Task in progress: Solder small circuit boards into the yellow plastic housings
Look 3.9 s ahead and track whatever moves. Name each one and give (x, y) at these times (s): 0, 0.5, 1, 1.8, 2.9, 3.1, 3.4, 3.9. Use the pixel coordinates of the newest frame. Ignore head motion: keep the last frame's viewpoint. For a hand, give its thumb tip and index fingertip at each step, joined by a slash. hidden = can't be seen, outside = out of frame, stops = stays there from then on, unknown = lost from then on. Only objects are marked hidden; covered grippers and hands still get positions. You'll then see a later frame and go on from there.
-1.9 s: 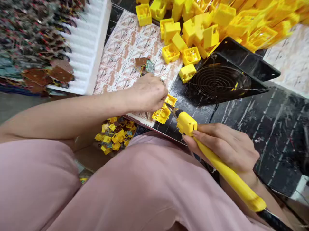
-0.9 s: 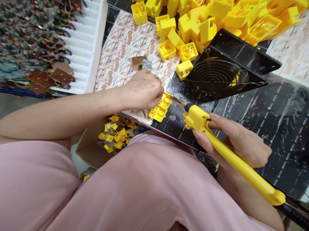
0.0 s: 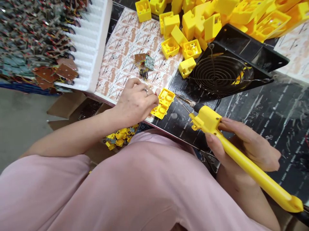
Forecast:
yellow soldering gun: (226, 144) (212, 149) (202, 152) hidden (200, 122) (207, 127) (216, 135) (198, 134)
left hand: (156, 100)/(154, 104) (157, 99)/(155, 102) (154, 103)/(150, 107) (153, 104)/(148, 108) (144, 85)/(148, 86) (154, 85)/(158, 87) (157, 89)/(160, 92) (161, 89)/(159, 95)
right hand: (204, 130)/(226, 115) (192, 136)/(201, 128) (183, 136)/(189, 143) unknown

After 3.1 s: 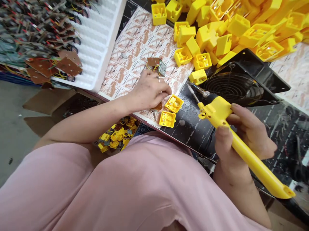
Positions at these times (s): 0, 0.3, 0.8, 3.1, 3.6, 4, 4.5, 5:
yellow soldering gun: (225, 140) (231, 146) (211, 143) hidden (187, 75) (190, 81) (195, 89) (257, 141)
yellow plastic housing: (174, 104) (174, 104) (174, 104) (174, 104) (174, 104) (172, 107) (170, 111) (170, 111)
yellow plastic housing: (198, 77) (198, 77) (198, 77) (198, 77) (175, 89) (177, 93) (176, 98) (176, 98)
small wired circuit board assembly: (157, 65) (157, 65) (157, 65) (157, 65) (159, 73) (157, 71) (155, 68) (155, 68)
left hand: (165, 91)/(167, 93) (168, 95)/(168, 98) (172, 96)/(168, 101) (171, 57)/(181, 60) (159, 69)/(162, 72) (159, 66)/(161, 69) (153, 94)/(153, 96) (160, 92)/(160, 95)

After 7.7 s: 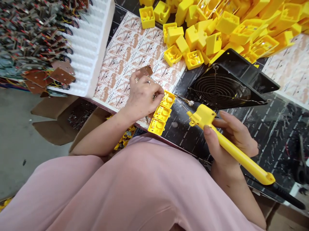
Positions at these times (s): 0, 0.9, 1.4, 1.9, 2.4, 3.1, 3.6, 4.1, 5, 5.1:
yellow soldering gun: (220, 138) (211, 135) (206, 133) (219, 136) (175, 103) (194, 109) (239, 135) (247, 132) (174, 93) (169, 92)
yellow plastic housing: (173, 55) (173, 55) (173, 55) (173, 55) (173, 55) (173, 55) (173, 55) (163, 74) (143, 111) (143, 113)
yellow plastic housing: (194, 60) (194, 60) (194, 60) (194, 60) (194, 60) (194, 60) (194, 60) (195, 59) (155, 100) (155, 101)
small wired circuit board assembly: (146, 71) (143, 71) (144, 71) (143, 70) (147, 97) (147, 97) hidden hidden hidden hidden
left hand: (161, 92)/(162, 95) (163, 92)/(164, 98) (165, 93)/(165, 99) (164, 91)/(163, 96) (141, 83)/(148, 82) (136, 73)/(145, 60) unknown

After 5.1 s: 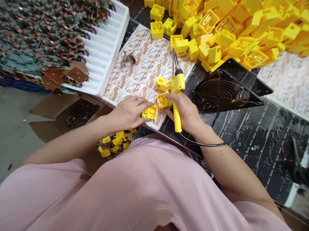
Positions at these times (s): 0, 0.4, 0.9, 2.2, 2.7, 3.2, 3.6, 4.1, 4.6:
yellow soldering gun: (177, 93) (190, 89) (179, 67) (195, 84) (233, 139) (245, 141) (242, 146) (226, 157) (211, 155)
yellow plastic housing: (150, 112) (169, 119) stops
yellow plastic housing: (164, 101) (161, 101) (155, 98) (170, 106) stops
yellow plastic housing: (163, 84) (163, 84) (162, 82) (170, 93) stops
small wired circuit board assembly: (128, 58) (128, 58) (128, 58) hidden (140, 59) (153, 100) (154, 100) (155, 100) (157, 98)
left hand: (150, 118)/(153, 105) (160, 103)/(155, 93) (151, 90)/(162, 92) (148, 75)/(155, 72) (140, 46)/(142, 51) (153, 103)/(155, 104) (151, 109)/(148, 112) (159, 114)/(159, 116) (159, 114)/(156, 115)
right hand: (165, 109)/(164, 98) (171, 103)/(174, 92) (162, 85)/(166, 71) (179, 100)/(176, 90) (212, 137)/(220, 121) (255, 150)/(250, 121) (251, 141)/(240, 126) (201, 143)/(219, 135) (192, 144)/(201, 148)

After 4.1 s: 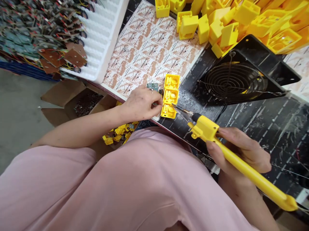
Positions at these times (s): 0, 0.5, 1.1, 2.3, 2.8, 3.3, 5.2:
yellow soldering gun: (227, 153) (209, 150) (214, 151) (227, 146) (183, 110) (237, 161) (227, 131)
small wired circuit board assembly: (154, 89) (157, 86) hidden (154, 91) (153, 91) (152, 89) (149, 101)
left hand: (158, 104)/(159, 107) (159, 104)/(156, 106) (159, 104)/(155, 106) (158, 101)/(157, 104) (156, 106)/(158, 109) (162, 109)/(160, 113) (149, 84)/(157, 78)
right hand: (201, 137)/(221, 128) (190, 137)/(199, 142) (193, 136)/(201, 139) (201, 138)/(214, 116) (164, 119)/(167, 108) (219, 150)/(239, 135) (202, 130)/(203, 119)

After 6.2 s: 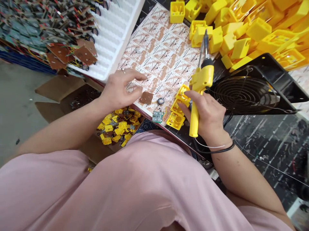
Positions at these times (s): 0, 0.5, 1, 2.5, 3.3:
yellow soldering gun: (198, 92) (218, 120) (246, 160) (235, 155) (229, 151)
small wired circuit board assembly: (153, 106) (157, 108) (158, 114) (155, 118) (156, 116)
left hand: (142, 87)/(147, 84) (157, 94)/(157, 95) (168, 103)/(169, 105) (170, 104)/(166, 107) (172, 98)/(170, 99)

